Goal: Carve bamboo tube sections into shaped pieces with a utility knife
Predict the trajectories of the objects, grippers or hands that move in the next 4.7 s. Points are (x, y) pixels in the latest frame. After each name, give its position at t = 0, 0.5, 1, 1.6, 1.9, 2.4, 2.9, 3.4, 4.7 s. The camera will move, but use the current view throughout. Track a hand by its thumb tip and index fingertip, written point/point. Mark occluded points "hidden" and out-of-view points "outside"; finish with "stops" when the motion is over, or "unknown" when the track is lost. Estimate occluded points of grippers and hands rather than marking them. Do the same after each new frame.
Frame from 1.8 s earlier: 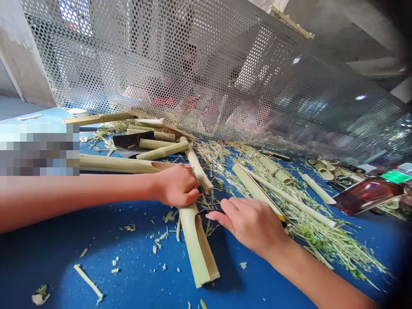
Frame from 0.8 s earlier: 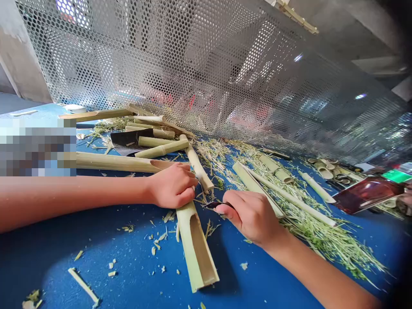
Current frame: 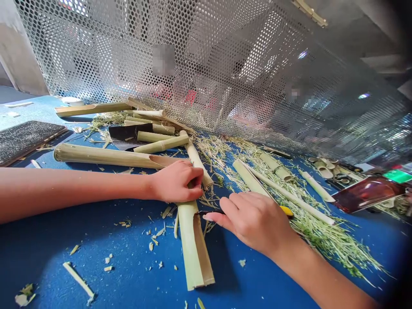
short green bamboo tube with carved scoop end: (192, 237) (198, 232) (195, 226) (189, 217) (192, 220) (195, 223) (192, 225) (190, 227) (190, 231)
yellow and black utility knife: (248, 212) (260, 222) (245, 226) (237, 215) (239, 221) (242, 227) (240, 221) (239, 222) (239, 243)
left hand: (199, 189)/(194, 189) (202, 183)/(200, 185) (205, 180)/(202, 188) (197, 181)/(192, 189) (199, 184)/(193, 189) (199, 185)/(192, 190) (196, 186)/(192, 191) (196, 186)/(192, 193) (198, 189)/(193, 195)
right hand: (207, 215)/(231, 217) (210, 213)/(229, 222) (203, 215)/(222, 217) (197, 210)/(216, 208) (201, 212)/(217, 222) (205, 210)/(217, 217) (201, 209)/(217, 213) (203, 213)/(219, 220) (207, 228)/(219, 245)

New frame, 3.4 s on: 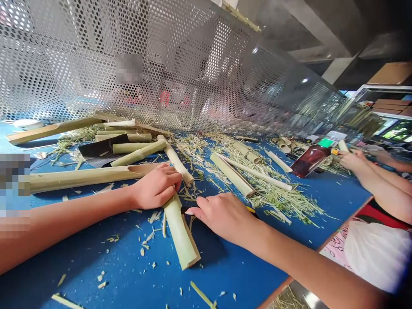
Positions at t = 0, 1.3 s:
yellow and black utility knife: (220, 210) (222, 228)
right hand: (189, 211)/(204, 213) (193, 223)/(207, 235)

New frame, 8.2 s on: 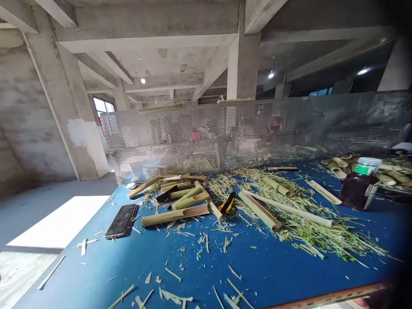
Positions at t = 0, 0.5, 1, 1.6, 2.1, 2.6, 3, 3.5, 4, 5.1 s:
short green bamboo tube with carved scoop end: (192, 200) (192, 200) (192, 200) (195, 198) (195, 236) (193, 231) (190, 243) (190, 244) (189, 246) (192, 250)
yellow and black utility knife: (227, 203) (227, 203) (227, 203) (225, 197) (229, 197) (228, 199) (208, 208) (210, 232) (213, 241) (218, 252)

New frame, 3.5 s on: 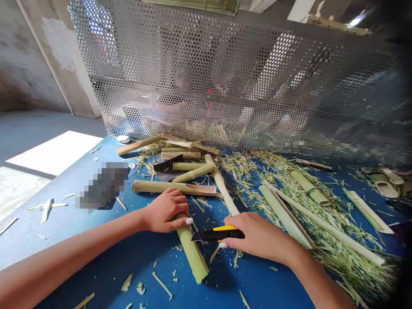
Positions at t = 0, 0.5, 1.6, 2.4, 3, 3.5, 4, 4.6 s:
short green bamboo tube with carved scoop end: (189, 245) (187, 247) (190, 252) (191, 229) (190, 221) (189, 219) (190, 215) (183, 214)
yellow and black utility knife: (219, 233) (218, 242) (221, 257) (220, 228) (216, 234) (218, 226) (216, 231) (217, 231)
left hand: (190, 223)/(184, 219) (189, 219)/(184, 219) (192, 224)/(186, 222) (207, 232)/(203, 208) (202, 222)/(198, 198) (200, 218)/(195, 196) (202, 219)/(195, 196) (190, 216)/(186, 193)
right hand: (224, 242)/(235, 241) (207, 239)/(219, 248) (213, 255)/(226, 262) (214, 230)/(214, 225) (209, 231)/(213, 229) (210, 226)/(216, 224) (210, 231)/(217, 229) (211, 230)/(218, 231)

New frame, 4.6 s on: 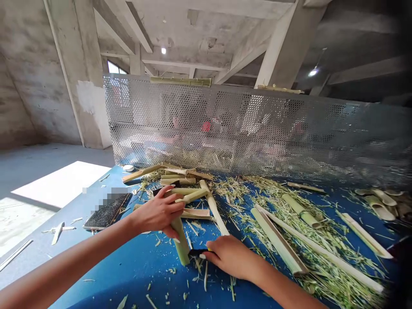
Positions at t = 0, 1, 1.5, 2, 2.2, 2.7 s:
short green bamboo tube with carved scoop end: (178, 233) outside outside (255, 272) (208, 232) (176, 261)
yellow and black utility knife: (211, 253) (290, 284) (270, 263) (279, 269) (280, 260) (223, 259)
left hand: (183, 234)/(180, 213) outside outside/(163, 301) (240, 263)/(247, 248) (196, 230)/(203, 217) (164, 251)/(174, 239)
right hand: (205, 252)/(213, 256) (272, 274)/(284, 287) (268, 264)/(269, 258) (275, 265)/(270, 258) (284, 266)/(272, 257) (223, 252)/(229, 264)

